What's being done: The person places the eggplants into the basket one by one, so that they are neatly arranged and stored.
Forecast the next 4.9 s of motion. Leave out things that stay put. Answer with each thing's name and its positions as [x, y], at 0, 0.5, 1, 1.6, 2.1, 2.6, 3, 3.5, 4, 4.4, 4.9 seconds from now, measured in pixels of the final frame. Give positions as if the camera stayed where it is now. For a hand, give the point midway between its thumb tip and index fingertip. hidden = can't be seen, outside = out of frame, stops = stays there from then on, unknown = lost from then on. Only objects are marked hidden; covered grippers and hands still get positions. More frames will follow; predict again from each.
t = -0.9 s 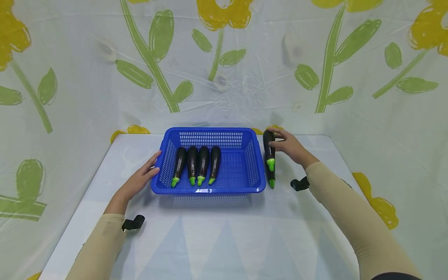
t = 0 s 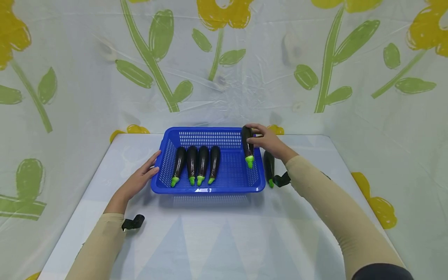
dark purple eggplant with green stem: [248, 145] [235, 153] [230, 157] [227, 159] [226, 163] stops
right hand: [245, 133] [231, 140] [225, 145] [223, 148] [221, 153] [221, 152] [224, 148] [225, 145] [231, 139] [241, 137] [252, 136]

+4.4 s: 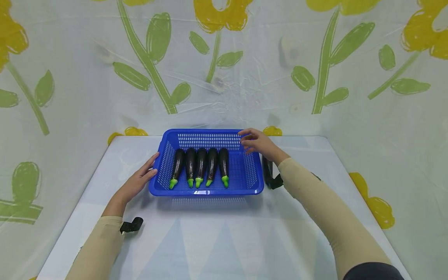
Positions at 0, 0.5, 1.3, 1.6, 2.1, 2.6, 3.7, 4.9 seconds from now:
dark purple eggplant with green stem: [268, 168] [268, 168] [268, 168] [268, 168] [268, 167] [268, 168] [271, 158] [264, 149]
right hand: [239, 138] [250, 137] [268, 148] [267, 152] [265, 155] [266, 156] [269, 145] [262, 135]

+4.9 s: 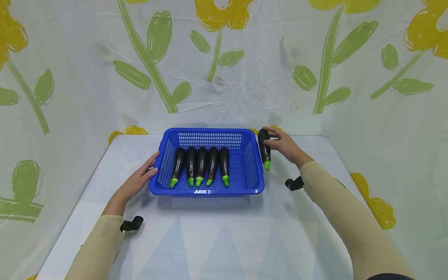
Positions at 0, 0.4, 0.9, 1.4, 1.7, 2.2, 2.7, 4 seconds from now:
dark purple eggplant with green stem: [265, 149] [256, 146] [243, 150] [237, 154] [235, 155] [233, 159] [233, 163] hidden
right hand: [263, 135] [254, 133] [241, 135] [233, 140] [231, 142] [228, 146] [229, 149] unknown

